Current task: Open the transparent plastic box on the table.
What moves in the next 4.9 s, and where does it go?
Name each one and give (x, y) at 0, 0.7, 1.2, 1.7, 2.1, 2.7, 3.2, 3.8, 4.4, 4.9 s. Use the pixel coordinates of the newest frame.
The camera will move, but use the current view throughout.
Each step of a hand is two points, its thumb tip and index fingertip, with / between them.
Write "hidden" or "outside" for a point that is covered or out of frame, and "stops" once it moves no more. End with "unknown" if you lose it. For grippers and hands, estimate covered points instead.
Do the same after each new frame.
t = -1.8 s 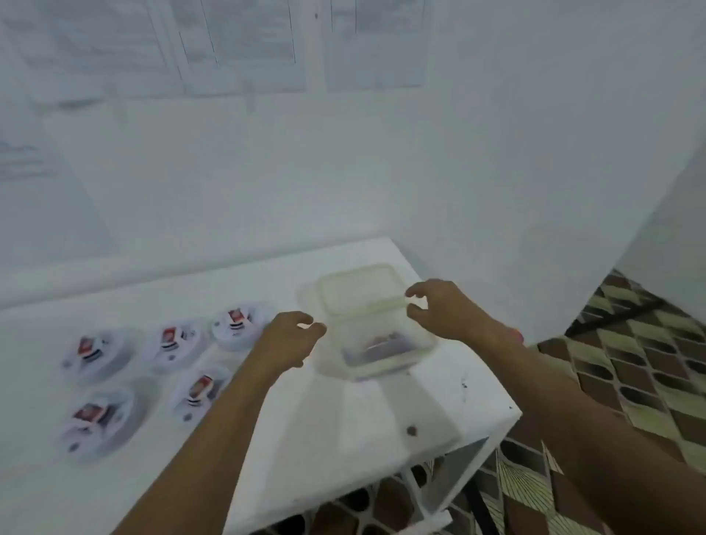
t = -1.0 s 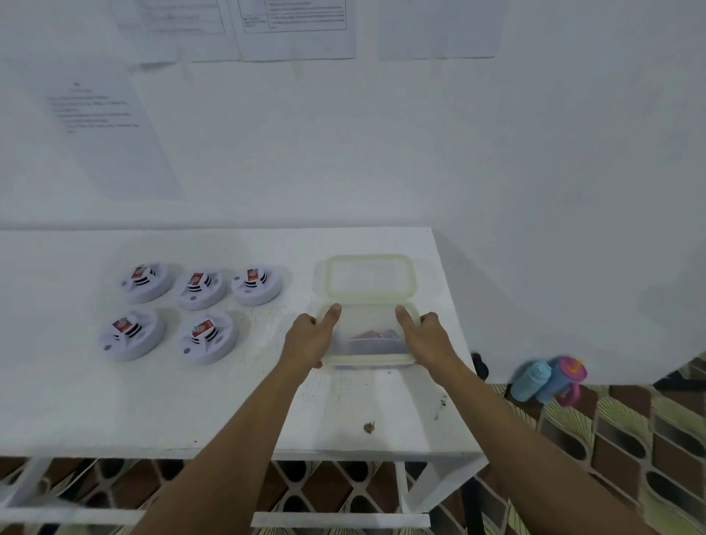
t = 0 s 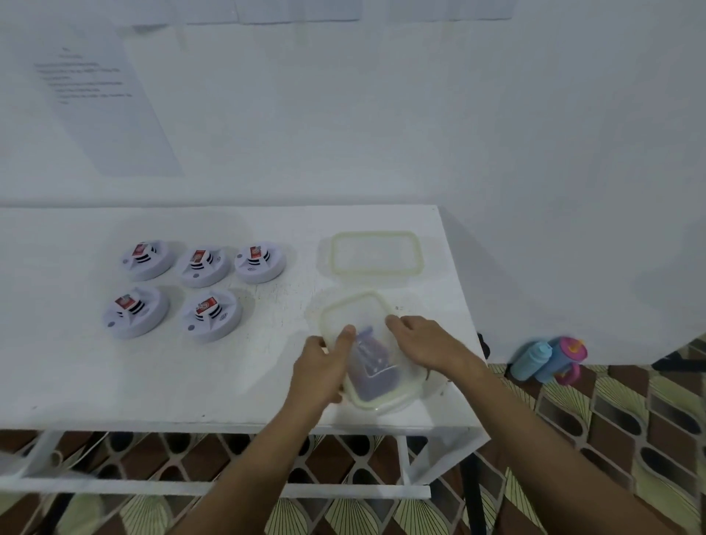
clear plastic box with batteries: (373, 362) (374, 353) (369, 355) (380, 340) stops
clear lid with green rim: (371, 347) (371, 336) (366, 342) (380, 323) (378, 292) (371, 182) (368, 218) (369, 209) stops
left hand: (348, 324)/(333, 341) (362, 311)/(357, 326) (349, 285)/(309, 277) (349, 301)/(321, 306) (340, 271)/(323, 277) (344, 191)/(324, 174) (339, 223)/(323, 213) (350, 231)/(337, 254) (353, 227)/(329, 243) (353, 238)/(313, 220)
right hand: (391, 315)/(394, 341) (382, 301)/(388, 327) (360, 306)/(382, 314) (399, 312)/(427, 295) (413, 273)/(434, 258) (402, 195)/(416, 181) (398, 228)/(406, 216) (400, 232)/(412, 253) (396, 233)/(420, 228) (376, 230)/(386, 211)

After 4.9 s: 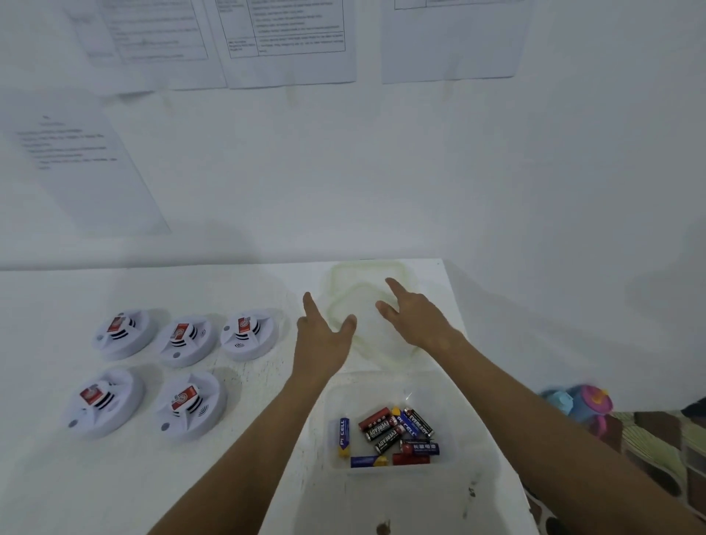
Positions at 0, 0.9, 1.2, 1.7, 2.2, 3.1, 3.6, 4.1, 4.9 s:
second clear lid with green rim: (370, 321) (371, 329) (371, 329) (372, 329) (368, 322) (374, 324) (386, 328) (382, 290) (370, 280)
second clear plastic box: (372, 335) (371, 344) (371, 343) (373, 343) (368, 337) (375, 337) (386, 339) (372, 323) (372, 323)
left hand: (353, 312)/(308, 290) (366, 307)/(331, 313) (366, 307)/(330, 312) (363, 307)/(314, 309) (353, 291)/(315, 289) (351, 313)/(315, 320) (351, 311)/(314, 287) (346, 279)/(302, 240) (341, 270)/(312, 247)
right hand: (377, 300)/(388, 275) (372, 312)/(402, 292) (373, 313)/(403, 295) (369, 311)/(409, 285) (377, 301)/(405, 281) (382, 312)/(434, 270) (405, 333)/(435, 289) (404, 294)/(446, 250) (394, 278)/(428, 254)

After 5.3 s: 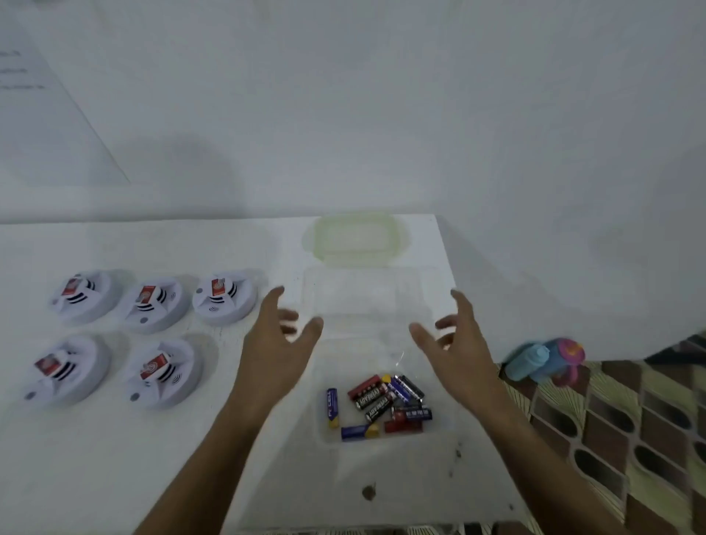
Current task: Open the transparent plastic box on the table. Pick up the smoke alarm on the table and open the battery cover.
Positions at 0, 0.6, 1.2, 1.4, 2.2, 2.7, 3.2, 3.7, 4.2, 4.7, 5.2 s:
clear plastic box with batteries: (375, 394) (376, 362) (369, 334) (369, 333) (392, 325) stops
round white smoke alarm: (161, 373) (161, 373) (161, 373) (161, 373) (161, 373) (157, 377) (186, 349) (209, 342) (222, 328) (236, 324) (228, 333)
white plastic cover plate: hidden hidden hidden hidden hidden hidden hidden (188, 345) (212, 329) (226, 324) (222, 333)
left hand: (320, 315)/(283, 282) (332, 355)/(292, 323) (326, 319)/(299, 300) (329, 315)/(301, 297) (115, 370)/(119, 341) (119, 389)/(113, 353) (137, 347)/(149, 319) (181, 346)/(194, 321) (186, 340)/(196, 314) (197, 341)/(196, 304) (183, 335)/(190, 299)
right hand: (413, 323)/(451, 286) (424, 346)/(448, 317) (404, 331)/(434, 293) (405, 327)/(434, 290) (167, 389)/(181, 350) (127, 428)/(149, 346) (157, 380)/(183, 304) (186, 380)/(194, 303) (200, 369)/(213, 286) (225, 381)/(227, 283) (232, 386)/(219, 297)

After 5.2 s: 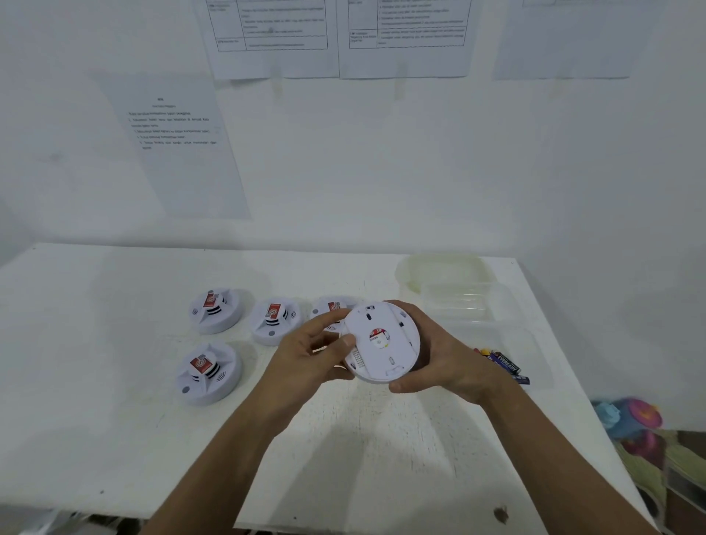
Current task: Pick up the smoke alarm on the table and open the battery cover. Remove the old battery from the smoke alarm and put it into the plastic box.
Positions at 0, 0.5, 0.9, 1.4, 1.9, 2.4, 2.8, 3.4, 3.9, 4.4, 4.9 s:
round white smoke alarm: (381, 342) (378, 341) (382, 331) (374, 343) (380, 350) (378, 354) (377, 353) (380, 356) (399, 354) (395, 363) (390, 362)
white plastic cover plate: (381, 341) (377, 340) (380, 329) (374, 340) (380, 347) (378, 351) (376, 350) (377, 351) (325, 376) (333, 404) (333, 404)
orange-red AA battery: hidden hidden hidden hidden hidden hidden hidden hidden (378, 352) (371, 363) (366, 363)
orange-red AA battery: hidden hidden hidden hidden hidden hidden hidden hidden (388, 352) (381, 363) (377, 361)
left hand: (353, 338)/(353, 310) (347, 338)/(352, 316) (359, 348)/(354, 335) (368, 367)/(370, 309) (370, 376)/(368, 318) (374, 379)/(360, 329) (382, 379)/(356, 337) (381, 385)/(363, 336) (330, 404)/(309, 377) (368, 369)/(371, 327) (372, 380)/(369, 350)
right hand: (389, 388)/(374, 310) (384, 390)/(381, 305) (372, 383)/(385, 293) (379, 390)/(374, 299) (381, 403)/(370, 313) (381, 400)/(370, 319) (381, 397)/(367, 322) (383, 403)/(368, 323) (402, 404)/(394, 323) (396, 411)/(386, 329) (391, 408)/(378, 332)

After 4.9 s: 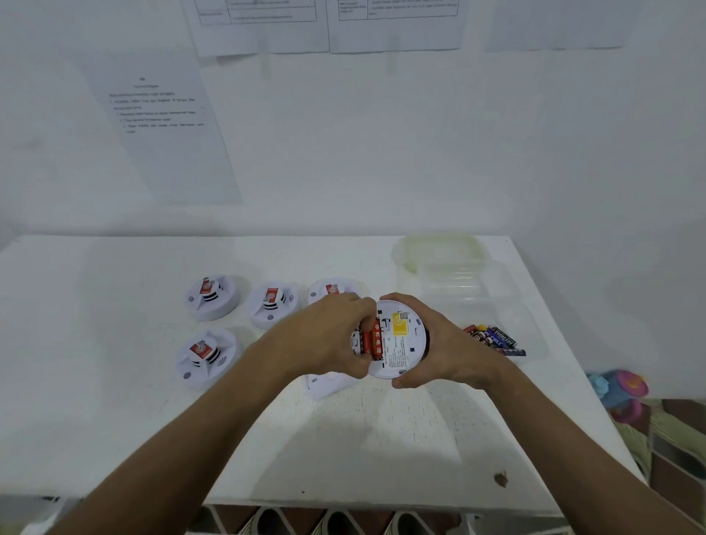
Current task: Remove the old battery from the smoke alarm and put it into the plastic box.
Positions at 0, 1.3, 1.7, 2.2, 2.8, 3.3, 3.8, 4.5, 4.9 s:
round white smoke alarm: (390, 339) (369, 345) (404, 322) (534, 290) (518, 281) (513, 276) (509, 272) (503, 277) (523, 270)
orange-red AA battery: (367, 341) (347, 329) (380, 313) (433, 273) (430, 298) hidden hidden hidden (447, 284)
orange-red AA battery: (377, 339) (353, 348) (387, 317) (529, 284) (513, 274) (506, 273) (504, 267) (496, 269) (463, 247)
left hand: (374, 357)/(369, 328) (343, 349)/(364, 329) (380, 337)/(388, 321) (434, 263)/(433, 258) (437, 279)/(430, 284) (499, 282)/(504, 259) (502, 281)/(498, 251) (493, 285)/(482, 258) (466, 241)/(451, 236)
right hand: (393, 383)/(378, 310) (369, 391)/(356, 316) (399, 370)/(395, 293) (533, 336)/(525, 267) (519, 322)/(509, 259) (512, 318)/(501, 257) (507, 310)/(499, 249) (500, 313)/(493, 256) (520, 307)/(515, 248)

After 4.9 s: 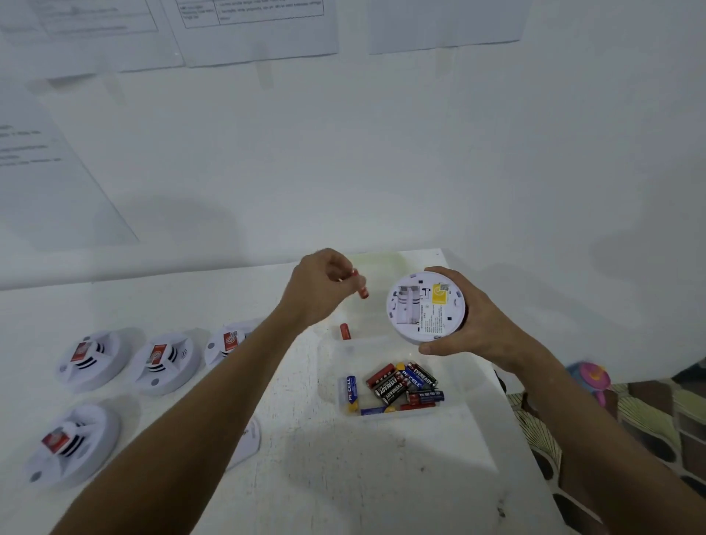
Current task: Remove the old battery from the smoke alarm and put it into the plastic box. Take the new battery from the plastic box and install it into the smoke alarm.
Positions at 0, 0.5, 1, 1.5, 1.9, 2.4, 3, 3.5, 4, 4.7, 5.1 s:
round white smoke alarm: (426, 308) (432, 322) (463, 333) (505, 358) (492, 357) (461, 339) (448, 346) (465, 357) (471, 363) (454, 350) (436, 353)
orange-red AA battery: (360, 285) (358, 333) (352, 327) (352, 327) (352, 327) (352, 327) (352, 327) (352, 327) (352, 327) hidden hidden
blue and red AA battery: (426, 396) (426, 396) (426, 396) (427, 398) (426, 332) (431, 338) (421, 337) (437, 352) (443, 360) (426, 349) (407, 355)
dark red AA battery: (417, 406) (417, 406) (417, 406) (417, 406) (417, 406) (417, 406) (417, 406) hidden hidden (424, 337) (418, 352)
left hand: (366, 275)/(351, 270) (361, 319)/(349, 312) (410, 365)/(405, 355) (414, 391)/(406, 398) (416, 317)/(421, 325) (434, 351)/(431, 347) (432, 364)/(422, 334) (381, 373)/(378, 353) (373, 372)/(388, 358) (428, 336)/(429, 307) (425, 331)/(425, 310)
right hand: (424, 353)/(418, 282) (432, 371)/(425, 295) (459, 381)/(456, 303) (501, 412)/(497, 327) (487, 410)/(485, 324) (453, 390)/(452, 309) (449, 399)/(438, 312) (464, 409)/(455, 327) (471, 418)/(462, 333) (451, 402)/(444, 322) (433, 406)/(423, 319)

